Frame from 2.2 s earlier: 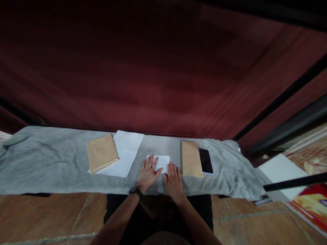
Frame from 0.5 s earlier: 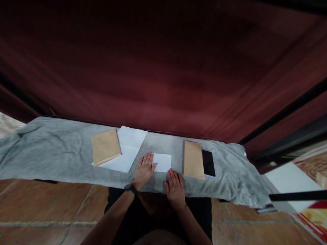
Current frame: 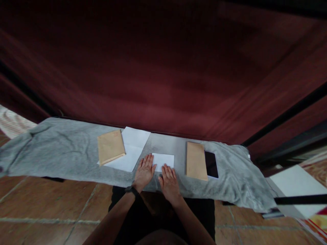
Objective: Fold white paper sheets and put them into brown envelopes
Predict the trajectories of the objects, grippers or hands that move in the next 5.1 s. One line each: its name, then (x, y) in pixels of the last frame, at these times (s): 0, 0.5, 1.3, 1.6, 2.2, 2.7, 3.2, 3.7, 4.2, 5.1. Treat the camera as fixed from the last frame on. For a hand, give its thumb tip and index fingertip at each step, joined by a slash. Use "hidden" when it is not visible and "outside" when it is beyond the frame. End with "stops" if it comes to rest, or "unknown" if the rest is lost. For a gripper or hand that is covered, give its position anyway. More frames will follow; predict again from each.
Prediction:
left hand: (155, 166)/(154, 156) (164, 167)/(163, 158) (174, 165)/(175, 158) (170, 170)/(171, 160) (155, 172)/(157, 165) (149, 172)/(157, 168) (154, 162)/(155, 162) (153, 170)/(154, 158) (157, 168)/(161, 161) (162, 172)/(161, 161)
right hand: (161, 177)/(163, 167) (167, 179)/(170, 169) (167, 180)/(170, 171) (167, 180)/(169, 170) (167, 180)/(170, 169) (167, 180)/(170, 169) (175, 169)/(173, 167) (173, 168)/(174, 165) (173, 172)/(174, 166) (174, 185)/(174, 174)

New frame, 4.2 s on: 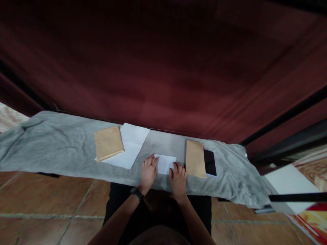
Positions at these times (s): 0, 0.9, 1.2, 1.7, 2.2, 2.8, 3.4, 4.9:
left hand: (156, 165)/(160, 159) (161, 169)/(160, 158) (170, 170)/(172, 161) (176, 166)/(178, 158) (170, 168)/(171, 159) (159, 168)/(158, 157) (159, 168)/(158, 158) (177, 168)/(179, 159)
right hand: (172, 170)/(173, 163) (173, 183)/(173, 172) (173, 182)/(173, 172) (173, 183)/(174, 172) (172, 182)/(174, 172) (168, 175)/(170, 165) (167, 168)/(174, 159) (169, 185)/(172, 174)

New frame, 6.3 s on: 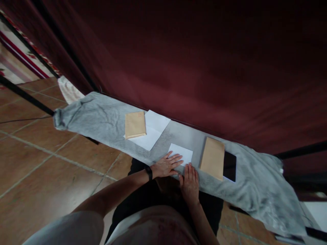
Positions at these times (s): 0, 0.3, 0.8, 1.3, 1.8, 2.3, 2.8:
left hand: (178, 175)/(183, 163) (174, 174)/(179, 161) (173, 173)/(178, 161) (173, 171)/(178, 161) (177, 163)/(178, 153) (183, 159)/(183, 148) (181, 157)/(181, 145)
right hand: (180, 176)/(186, 166) (181, 177)/(187, 167) (177, 168)/(181, 158) (179, 158)/(183, 150) (183, 159)/(190, 152) (185, 160)/(190, 152) (180, 164)/(183, 155)

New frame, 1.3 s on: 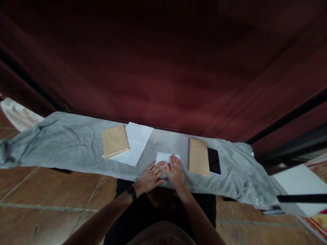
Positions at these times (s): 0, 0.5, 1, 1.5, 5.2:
left hand: (164, 181)/(168, 169) (167, 172)/(166, 161) (172, 165)/(171, 155) (170, 165)/(168, 153) (171, 165)/(166, 154)
right hand: (168, 166)/(171, 157) (172, 166)/(177, 157) (174, 166)/(177, 157) (170, 172)/(171, 162) (155, 184)/(150, 191)

